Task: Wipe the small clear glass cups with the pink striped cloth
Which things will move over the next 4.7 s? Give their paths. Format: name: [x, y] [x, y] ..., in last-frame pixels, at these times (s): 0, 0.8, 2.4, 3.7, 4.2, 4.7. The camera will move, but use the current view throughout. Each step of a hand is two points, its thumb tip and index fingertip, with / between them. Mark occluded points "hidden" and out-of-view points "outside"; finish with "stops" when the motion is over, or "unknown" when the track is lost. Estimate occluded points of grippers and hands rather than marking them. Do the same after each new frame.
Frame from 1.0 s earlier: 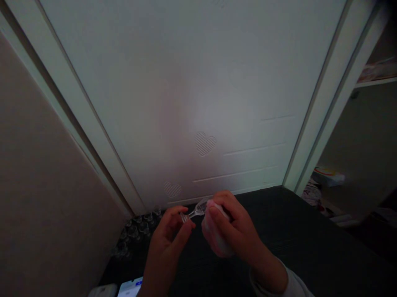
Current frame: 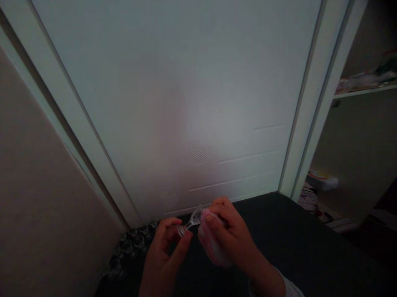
pink and white striped cloth: [210, 242] [207, 249] [198, 246] [200, 247] [200, 247] [203, 250]
right hand: [206, 213]/[200, 221] [202, 218]/[197, 225] [200, 219]/[194, 234] [198, 219]/[196, 233] stops

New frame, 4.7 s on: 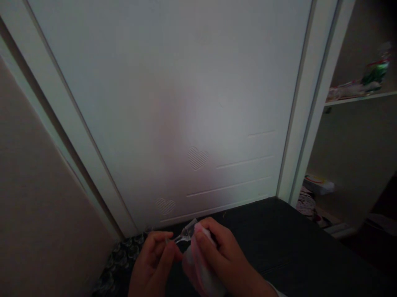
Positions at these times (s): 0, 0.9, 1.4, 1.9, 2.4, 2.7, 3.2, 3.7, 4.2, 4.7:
small clear stemmed glass cup: [185, 234] [200, 225] [209, 250] [211, 249] [212, 248] [212, 249] hidden hidden hidden hidden
pink and white striped cloth: [198, 262] [212, 248] [222, 278] [223, 268] [224, 266] [224, 267] [223, 271] stops
left hand: [177, 235]/[173, 240] [204, 238]/[208, 244] [216, 255]/[216, 253] [218, 259]/[218, 259] [219, 257]/[219, 260] [219, 258]/[219, 261] [217, 258]/[218, 259] [219, 262]/[221, 261] stops
right hand: [195, 230]/[195, 246] [213, 212]/[204, 210] [223, 238]/[215, 248] [224, 241]/[213, 240] [223, 242]/[216, 242] [222, 242]/[217, 243] [219, 245]/[220, 248] [218, 248]/[218, 241] [218, 245]/[213, 244] [222, 242]/[215, 246]

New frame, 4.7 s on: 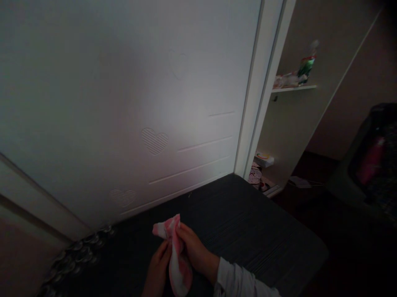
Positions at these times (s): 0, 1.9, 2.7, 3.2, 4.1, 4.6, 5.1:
small clear stemmed glass cup: hidden [164, 238] [161, 247] [157, 248] [150, 244] [158, 242] [159, 250]
pink and white striped cloth: [177, 252] [172, 260] [169, 265] [171, 274] [172, 254] [170, 259] [171, 263]
left hand: [174, 242]/[177, 240] [160, 239]/[166, 233] [157, 239]/[165, 236] [153, 237]/[163, 233] [139, 241]/[148, 232] [150, 242]/[155, 237] [158, 247]/[163, 242]
right hand: [174, 226]/[169, 230] [167, 236]/[163, 234] [161, 241]/[159, 240] [162, 255]/[157, 246] [169, 231]/[169, 237] [163, 238]/[165, 241] [163, 241]/[164, 245]

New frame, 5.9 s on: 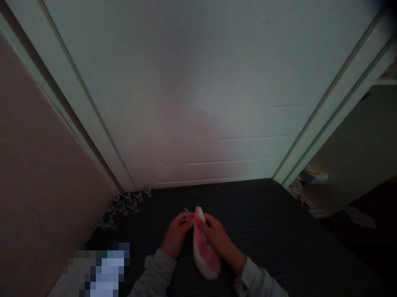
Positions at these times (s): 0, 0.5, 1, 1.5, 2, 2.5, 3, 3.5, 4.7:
small clear stemmed glass cup: [187, 215] [186, 208] [195, 214] [194, 217] [186, 209] [181, 208] [183, 217] [184, 231] [189, 206]
pink and white striped cloth: [203, 246] [210, 227] [206, 241] [206, 244] [197, 234] [196, 230] [193, 223] [194, 222] [203, 198]
left hand: [194, 215]/[196, 214] [188, 212]/[192, 214] [196, 219]/[199, 221] [196, 216]/[198, 214] [187, 210]/[189, 217] [162, 202]/[172, 220] [162, 211]/[171, 230] [174, 243]/[182, 243] [182, 224]/[181, 204]
right hand: [195, 218]/[201, 227] [216, 200]/[209, 202] [198, 216]/[198, 218] [199, 221]/[197, 218] [187, 206]/[187, 198] [215, 216]/[179, 208] [197, 236]/[174, 236] [198, 252]/[183, 260] [199, 211]/[197, 208]

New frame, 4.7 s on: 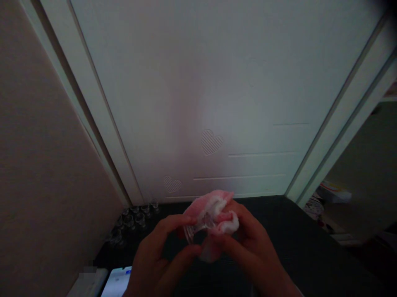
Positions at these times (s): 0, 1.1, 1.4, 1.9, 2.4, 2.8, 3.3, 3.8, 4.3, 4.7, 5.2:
small clear stemmed glass cup: [201, 226] [207, 237] [211, 238] [197, 233] [200, 233] [211, 226] [207, 219] [208, 216] [207, 221] [204, 226] [204, 238]
pink and white striped cloth: [214, 219] [217, 235] [220, 246] [219, 254] [220, 252] [223, 250] [221, 250] [225, 248] [226, 248] [228, 238] [229, 239]
left hand: [195, 243]/[193, 224] [203, 258]/[202, 236] [209, 264]/[207, 243] [186, 240]/[189, 226] [184, 229]/[193, 254] [201, 241]/[201, 261] [188, 220]/[199, 226] [200, 231]/[194, 215] [199, 236]/[194, 221] [197, 242]/[193, 228] [193, 252]/[190, 234]
right hand: [211, 232]/[208, 228] [219, 231]/[205, 228] [231, 220]/[215, 236] [230, 238]/[215, 240] [220, 229]/[212, 237] [225, 210]/[215, 224] [221, 205]/[215, 219] [219, 208]/[220, 218] [224, 206]/[220, 222] [216, 226]/[212, 228] [217, 239]/[211, 246]

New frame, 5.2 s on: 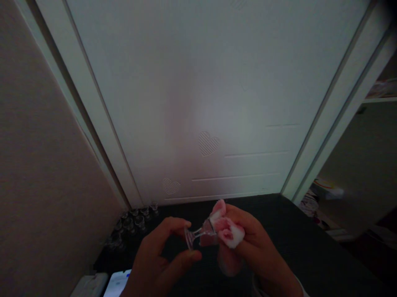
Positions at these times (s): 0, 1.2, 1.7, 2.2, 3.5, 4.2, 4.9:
small clear stemmed glass cup: [203, 233] [202, 223] [204, 224] [202, 228] [201, 213] [196, 217] [210, 225]
pink and white striped cloth: [225, 232] [213, 233] [213, 227] [216, 231] [214, 231] [214, 231] [221, 235]
left hand: [193, 247]/[189, 231] [177, 227]/[190, 224] [189, 233]/[194, 225] [200, 240]/[191, 224] [189, 228]/[190, 212] [186, 225]/[187, 214] [214, 243]/[205, 227]
right hand: [214, 232]/[209, 239] [231, 220]/[200, 222] [216, 220]/[201, 224] [211, 225]/[205, 231] [208, 215]/[206, 220] [217, 211]/[201, 219] [225, 203]/[218, 219]

